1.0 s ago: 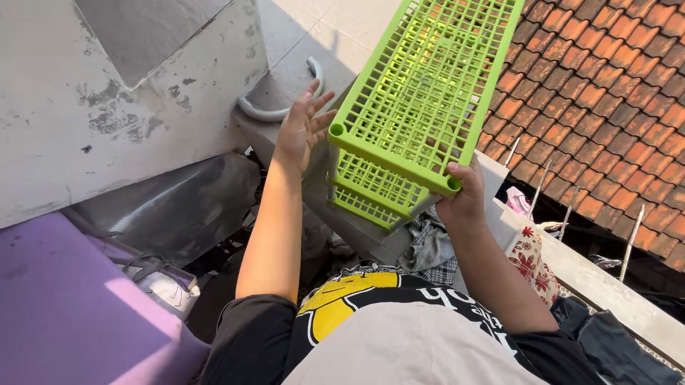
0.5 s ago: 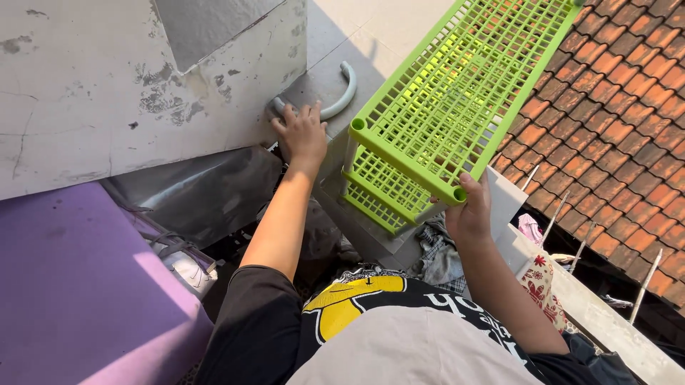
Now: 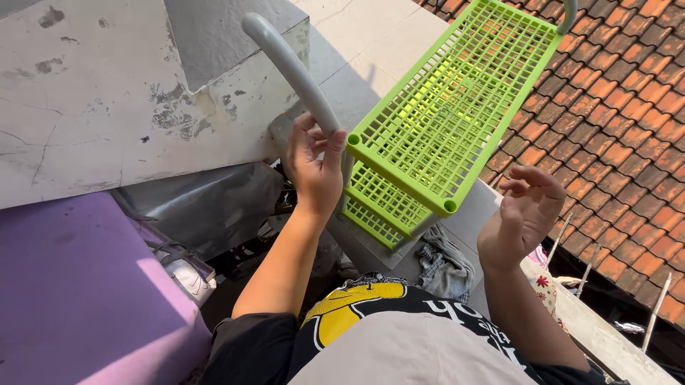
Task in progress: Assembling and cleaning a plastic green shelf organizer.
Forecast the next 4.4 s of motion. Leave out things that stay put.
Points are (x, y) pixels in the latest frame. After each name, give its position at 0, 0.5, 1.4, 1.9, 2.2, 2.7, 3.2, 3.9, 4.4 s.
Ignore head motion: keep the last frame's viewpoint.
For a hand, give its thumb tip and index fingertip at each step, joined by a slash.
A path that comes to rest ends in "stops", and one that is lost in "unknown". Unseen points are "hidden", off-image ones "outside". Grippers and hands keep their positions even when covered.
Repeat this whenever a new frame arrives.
gray curved plastic handle: (300, 77) (440, 111) (406, 131) (407, 134) (404, 139) (404, 137) (399, 144) (405, 154) (404, 150)
left hand: (343, 131)/(328, 116) (382, 179)/(379, 172) (346, 128)/(352, 118) (362, 129)/(362, 116) (360, 132)/(359, 119) (353, 132)/(360, 118) (370, 146)/(359, 122) (364, 144)/(361, 125) (346, 158)/(323, 141)
right hand: (511, 199)/(537, 174) (438, 126)/(433, 83) (387, 140)/(377, 113) (387, 141)/(377, 111) (384, 145)/(373, 114) (408, 161)/(411, 146) (401, 174)/(409, 153) (508, 149)/(481, 93) (534, 118)/(560, 100)

